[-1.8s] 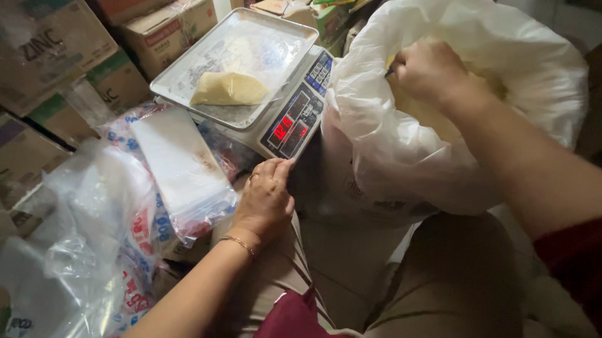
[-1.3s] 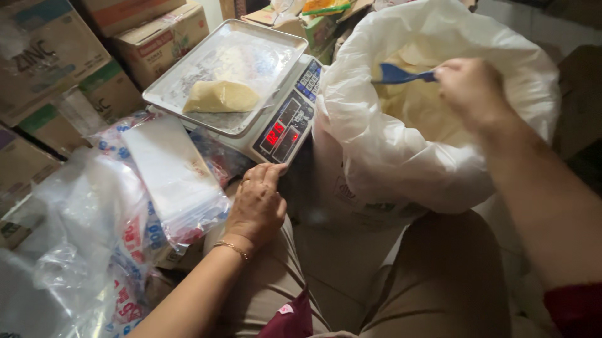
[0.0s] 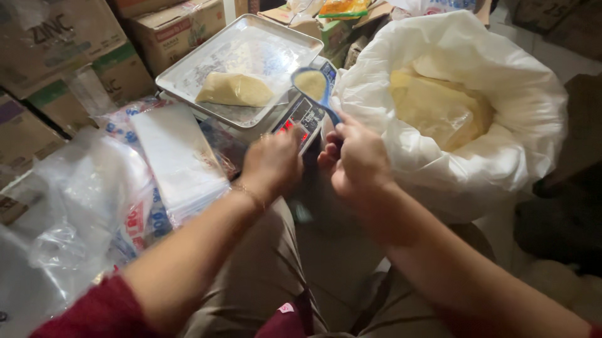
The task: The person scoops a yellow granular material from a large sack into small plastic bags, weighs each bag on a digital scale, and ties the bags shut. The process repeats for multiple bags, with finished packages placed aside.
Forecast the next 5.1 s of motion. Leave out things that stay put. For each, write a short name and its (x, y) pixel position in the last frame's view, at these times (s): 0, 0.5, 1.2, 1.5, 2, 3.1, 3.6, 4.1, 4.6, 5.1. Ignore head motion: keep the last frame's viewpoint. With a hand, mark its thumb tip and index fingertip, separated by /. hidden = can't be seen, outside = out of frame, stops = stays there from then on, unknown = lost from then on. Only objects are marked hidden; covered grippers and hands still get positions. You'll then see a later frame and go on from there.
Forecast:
blue plastic scoop: (320, 97) (319, 104) (289, 88) (278, 76) (310, 71) (426, 92) (431, 91) (385, 61) (322, 95) (278, 86)
left hand: (296, 155)/(295, 133) (280, 96)/(280, 99) (300, 154)/(292, 155) (288, 193)/(284, 189) (288, 191)/(284, 188) stops
right hand: (342, 125)/(334, 108) (338, 132)/(331, 115) (318, 94)/(305, 92) (300, 87)/(294, 81) (328, 85)/(319, 80) (443, 97)/(439, 93) (473, 102)/(472, 112) (442, 85)/(434, 97) (332, 113)/(328, 106) (304, 97)/(292, 92)

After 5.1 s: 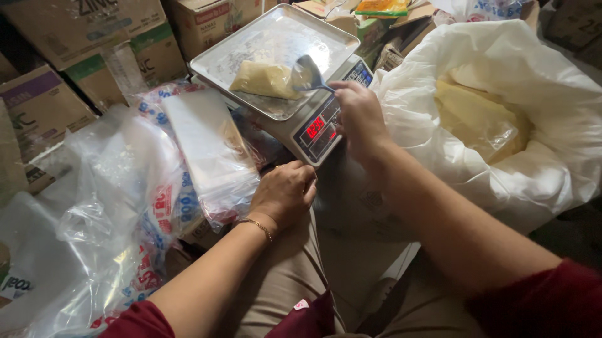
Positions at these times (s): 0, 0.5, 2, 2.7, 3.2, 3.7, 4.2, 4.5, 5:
blue plastic scoop: (314, 80) (336, 65) (441, 105) (496, 90) (372, 65) (326, 89) (327, 70) (393, 43) (487, 80)
right hand: (340, 93)/(327, 87) (362, 76)/(350, 76) (456, 99)/(459, 111) (542, 110)/(529, 123) (409, 85)/(400, 98) (349, 99)/(341, 101) (348, 81)/(341, 82) (436, 66)/(428, 79) (523, 99)/(503, 97)

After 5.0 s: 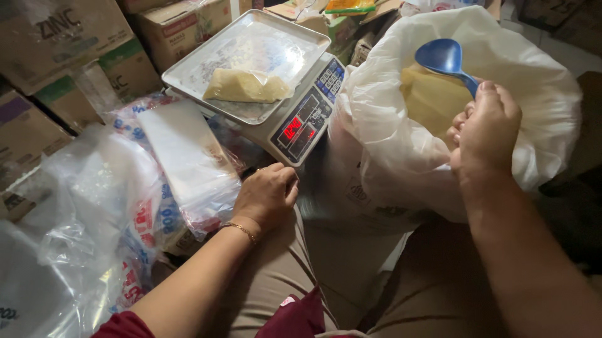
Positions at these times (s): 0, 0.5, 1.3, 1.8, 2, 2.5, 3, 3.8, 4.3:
blue plastic scoop: (451, 68) (411, 95) (456, 66) (341, 59) (370, 41) (418, 98) (414, 109) stops
small clear bag of yellow granules: (245, 86) (245, 86) (245, 86) (245, 86) (245, 86) (245, 86) (225, 84) (278, 168) (271, 202)
left hand: (297, 184)/(291, 183) (295, 185)/(290, 184) (295, 185)/(290, 183) (294, 184)/(289, 184) (294, 186)/(288, 185) (288, 112)/(284, 98) (280, 69)/(274, 73) (264, 114)/(254, 113) (251, 160)/(249, 155)
right hand: (488, 83)/(470, 83) (427, 97)/(427, 97) (503, 89)/(495, 101) (382, 75)/(375, 87) (417, 64)/(407, 81) (448, 101)/(437, 102) (457, 107)/(463, 87) (320, 118)/(310, 85) (271, 167)/(273, 160)

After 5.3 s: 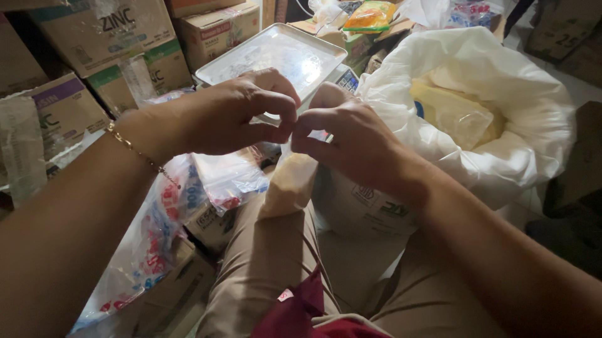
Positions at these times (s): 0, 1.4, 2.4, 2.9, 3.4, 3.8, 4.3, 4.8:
small clear bag of yellow granules: (291, 182) (294, 173) (295, 173) (281, 170) (274, 169) (279, 175) (280, 175) (272, 184)
left hand: (287, 143)/(283, 137) (286, 131)/(284, 130) (287, 130)/(287, 129) (250, 131)/(249, 127) (270, 145)/(263, 133) (275, 145)/(274, 142) (275, 143)/(275, 139) (296, 204)/(302, 176)
right hand: (298, 144)/(296, 137) (332, 124)/(295, 132) (341, 115)/(313, 129) (304, 147)/(300, 160) (299, 141)/(289, 157) (309, 121)/(301, 128) (304, 171)/(299, 148) (274, 175)/(266, 172)

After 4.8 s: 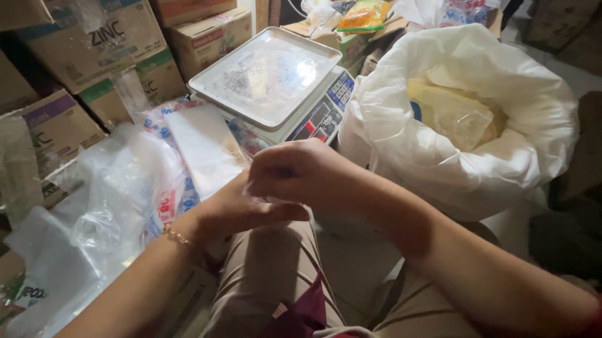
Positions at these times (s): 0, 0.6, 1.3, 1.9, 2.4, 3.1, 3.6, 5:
small clear bag of yellow granules: (266, 198) (302, 182) (331, 222) hidden hidden (283, 216) (294, 217) (301, 172)
left hand: (293, 215)/(298, 185) (301, 194)/(303, 193) (375, 188)/(371, 175) (323, 206)/(329, 200) (337, 192)/(341, 204) (307, 195)/(313, 178) (303, 190)/(312, 196) (311, 150)/(302, 144)
right hand: (267, 188)/(260, 184) (308, 158)/(305, 164) (334, 204)/(327, 187) (302, 222)/(301, 215) (307, 200)/(309, 191) (285, 186)/(274, 181) (307, 160)/(300, 172) (331, 163)/(325, 177)

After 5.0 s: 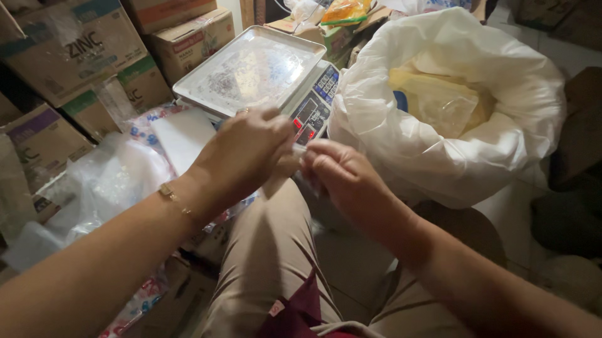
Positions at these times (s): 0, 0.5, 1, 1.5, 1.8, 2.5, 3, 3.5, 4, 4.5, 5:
small clear bag of yellow granules: (282, 171) (286, 189) (261, 215) (258, 227) (260, 233) (267, 224) (256, 224) (263, 225) (269, 219) (289, 226) (321, 236)
left hand: (292, 148)/(282, 143) (284, 126)/(286, 132) (250, 170)/(258, 172) (253, 188)/(257, 185) (257, 191)/(264, 186) (262, 193)/(260, 169) (249, 176)/(243, 165) (260, 175)/(269, 194) (262, 189)/(277, 187) (282, 194)/(297, 198) (309, 199)/(312, 183)
right hand: (310, 160)/(306, 174) (295, 141)/(282, 139) (271, 184)/(274, 183) (258, 187)/(266, 178) (266, 193)/(272, 181) (275, 187)/(274, 179) (262, 190)/(265, 180) (261, 180)/(266, 173) (263, 175)/(266, 190) (281, 174)/(287, 191) (300, 161)/(309, 179)

